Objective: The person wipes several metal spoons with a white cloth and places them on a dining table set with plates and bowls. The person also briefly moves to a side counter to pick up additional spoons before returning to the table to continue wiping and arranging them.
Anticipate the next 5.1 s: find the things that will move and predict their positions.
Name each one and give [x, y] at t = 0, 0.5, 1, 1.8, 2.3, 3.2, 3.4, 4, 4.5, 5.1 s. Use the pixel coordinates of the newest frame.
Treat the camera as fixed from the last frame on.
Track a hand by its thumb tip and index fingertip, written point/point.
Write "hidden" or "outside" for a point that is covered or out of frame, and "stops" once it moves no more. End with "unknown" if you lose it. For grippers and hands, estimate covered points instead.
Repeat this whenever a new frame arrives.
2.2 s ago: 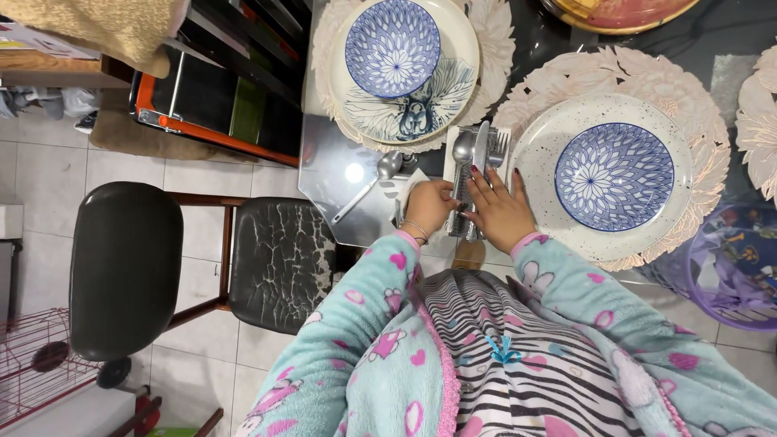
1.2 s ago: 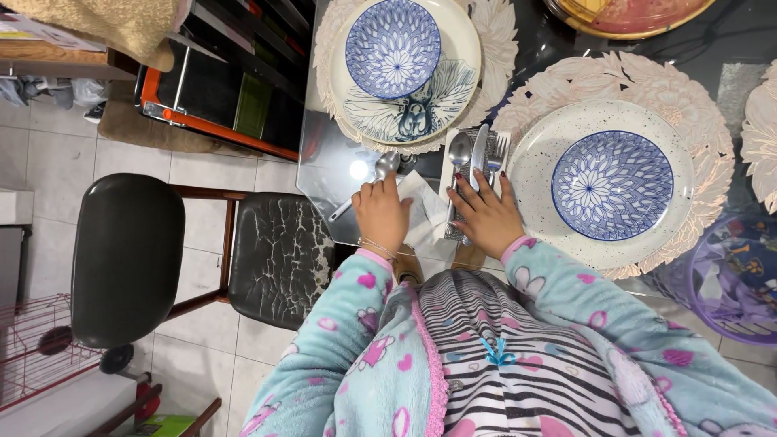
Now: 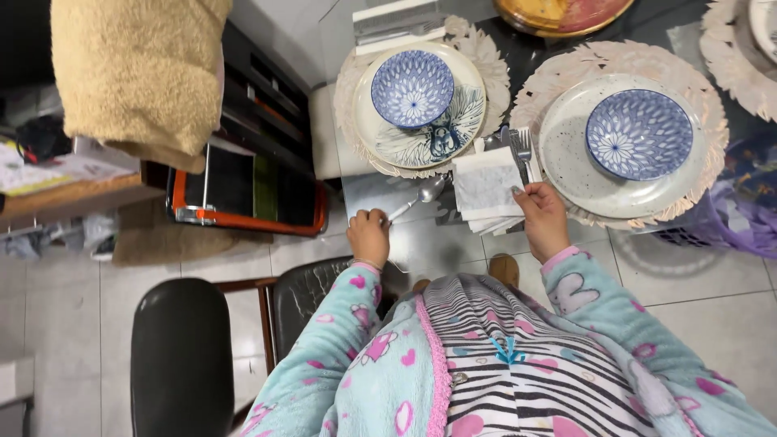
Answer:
white cloth: [488, 189] [470, 200] [472, 221] [709, 249] outside [772, 361] [763, 372] outside outside outside
large metal spoon: [415, 200] [403, 201] [356, 206] [628, 263] [697, 311] [734, 278] [753, 306] [717, 252] [701, 234] [756, 311]
left hand: [389, 225]/[382, 220] [381, 227]/[373, 212] [353, 231]/[362, 244] [579, 281]/[596, 292] [624, 307]/[618, 300] [712, 274]/[727, 262] [773, 282]/outside [758, 288]/[772, 280] [674, 250]/[699, 259] [690, 309]/[674, 308]
right hand: [516, 189]/[524, 192] [503, 198]/[509, 199] [504, 208]/[510, 211] [660, 204]/[670, 200] [745, 288]/[740, 274] [688, 286]/[684, 288] [672, 295]/[669, 294] [690, 294]/[685, 301] outside [776, 274]/outside

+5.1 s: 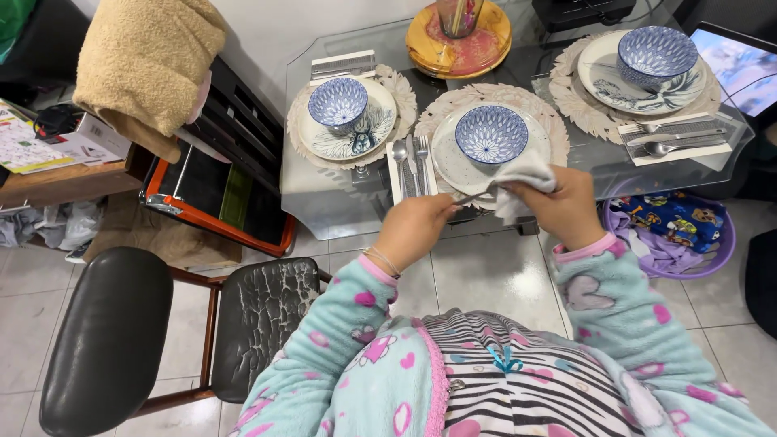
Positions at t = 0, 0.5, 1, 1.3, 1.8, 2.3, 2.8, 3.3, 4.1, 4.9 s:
white cloth: [522, 185] [519, 189] [477, 196] [466, 217] [396, 237] [332, 221] [365, 201] [418, 126] hidden hidden
large metal spoon: [477, 195] [475, 199] [494, 173] [468, 197] [364, 214] [253, 190] [207, 154] [360, 114] [350, 46] [356, 63]
left hand: [454, 208]/[452, 214] [452, 212]/[453, 216] [470, 211]/[470, 206] [425, 202]/[437, 186] [330, 215]/[331, 210] [262, 207]/[269, 202] [223, 170]/[232, 169] [339, 129]/[346, 133] [324, 46]/[324, 38] [335, 61]/[336, 55]
right hand: [508, 186]/[515, 175] [514, 190]/[518, 191] [474, 189]/[475, 182] [454, 214]/[456, 207] [368, 249]/[369, 242] [288, 228]/[293, 223] [326, 196]/[332, 196] [400, 112]/[409, 94] [385, 29]/[383, 35] [377, 49]/[378, 52]

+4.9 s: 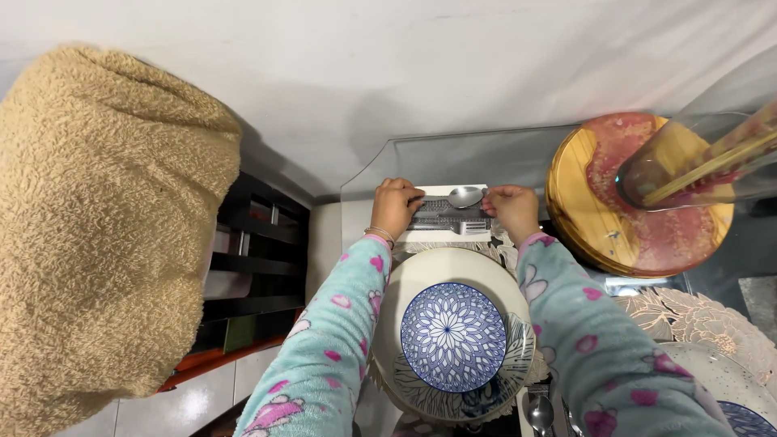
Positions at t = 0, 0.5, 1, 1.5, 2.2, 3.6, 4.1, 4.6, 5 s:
left hand: [419, 204]/[422, 196] [427, 202]/[430, 185] [403, 278]/[401, 261] outside outside unknown
right hand: [489, 194]/[487, 193] [497, 201]/[496, 197] [545, 263]/[544, 250] [643, 433]/[638, 413] outside unknown

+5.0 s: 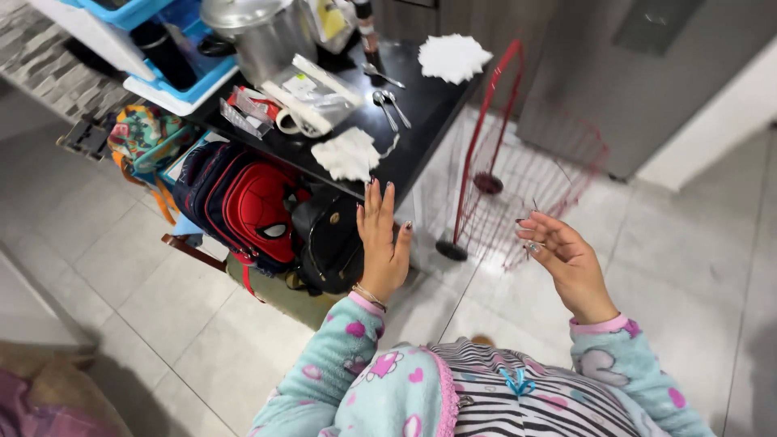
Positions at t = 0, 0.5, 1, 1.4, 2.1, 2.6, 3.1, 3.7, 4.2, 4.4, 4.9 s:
small metal spoon: [397, 108] [397, 108] [397, 108] [382, 81] [357, 156] [348, 159] [378, 172] [356, 173] [349, 194] [340, 189] [312, 214]
small metal spoon: [385, 110] [385, 110] [385, 110] [369, 57] [332, 7] [332, 7] [369, 92] [324, 2] [312, 23] outside [301, 18]
small metal spoon: [382, 75] [382, 75] [382, 75] [382, 75] [382, 75] [382, 75] [382, 75] [382, 75] [328, 161] [321, 142] [295, 112]
left hand: [408, 224]/[392, 186] [408, 158]/[406, 143] [392, 96]/[377, 102] [373, 80]/[367, 88] [364, 153]/[351, 151] [370, 140]/[357, 131] [390, 146]/[386, 139] [366, 145]/[365, 139] [363, 164]/[362, 154] [355, 157]/[351, 147] [323, 175]/[325, 170]
right hand: [531, 249]/[534, 215] [455, 142]/[450, 135] [416, 93]/[408, 90] [383, 58]/[393, 61] [353, 139]/[363, 140] [347, 127]/[352, 131] [374, 157]/[383, 154] [347, 138]/[354, 140] [330, 162]/[330, 153] [324, 140]/[331, 136] [306, 121]/[309, 122]

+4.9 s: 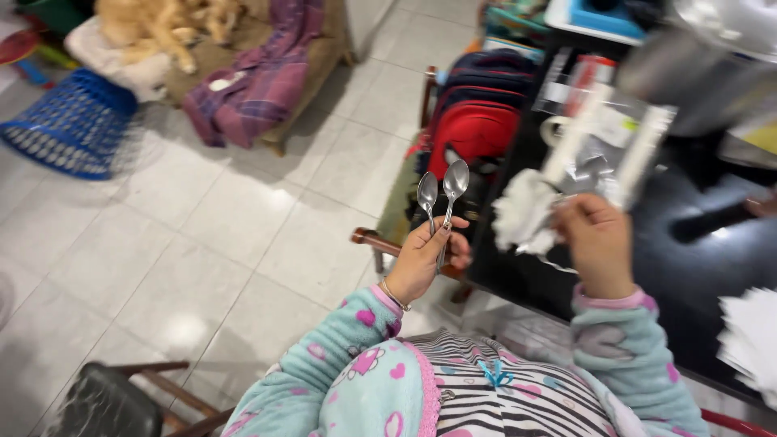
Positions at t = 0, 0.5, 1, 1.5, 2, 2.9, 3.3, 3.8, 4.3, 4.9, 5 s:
small metal spoon: [430, 211] [331, 270] [197, 356] outside outside outside outside outside outside outside outside
small metal spoon: [450, 206] [312, 295] [136, 394] outside outside outside outside outside outside outside outside
small metal spoon: [583, 188] [372, 250] [227, 322] [51, 401] outside outside outside outside outside outside outside
left hand: [448, 226]/[464, 228] [353, 283]/[361, 274] [226, 358]/[230, 347] [73, 423]/[71, 410] outside outside outside outside outside outside outside
right hand: [561, 204]/[558, 208] [362, 267]/[367, 266] [227, 306]/[227, 306] [76, 363]/[64, 356] outside outside outside outside outside outside outside

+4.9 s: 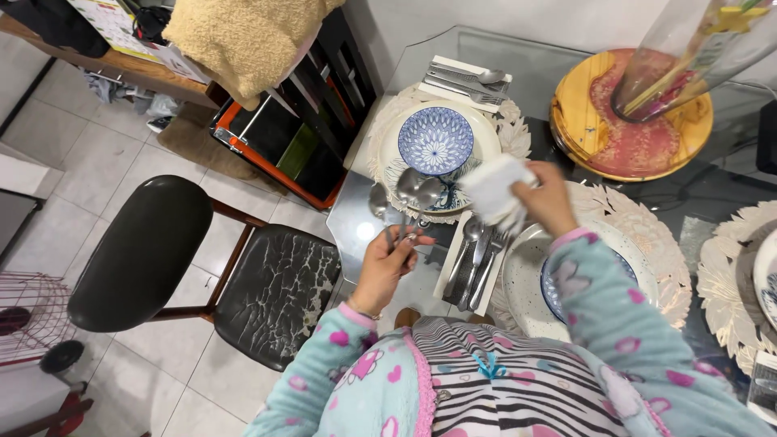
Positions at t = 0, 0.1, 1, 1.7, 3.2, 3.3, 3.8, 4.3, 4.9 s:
white cloth: [495, 192] [469, 204] [515, 208] [466, 202] [474, 220] [479, 224] [443, 257] [449, 250] [492, 230]
small metal spoon: [384, 220] [393, 215] [388, 227] [456, 207] [507, 187] [507, 192] [425, 205] [410, 182] [463, 239]
small metal spoon: [406, 206] [414, 204] [382, 232] stops
small metal spoon: [421, 212] [429, 210] [407, 233] [407, 233] [407, 233] hidden hidden hidden hidden
left hand: [410, 241]/[418, 232] [418, 236]/[426, 228] [384, 231]/[387, 240] [445, 223]/[460, 238] [458, 238]/[469, 240] [452, 239]/[462, 236] [426, 189]/[436, 189] [431, 199]/[447, 203] [452, 238]/[461, 249]
right hand: [516, 191]/[521, 176] [481, 206]/[481, 194] [527, 211]/[535, 207] [514, 183]/[474, 177] [492, 205]/[484, 216] [490, 210]/[489, 221] [435, 244]/[441, 252] [447, 242]/[446, 237] [488, 219]/[496, 221]

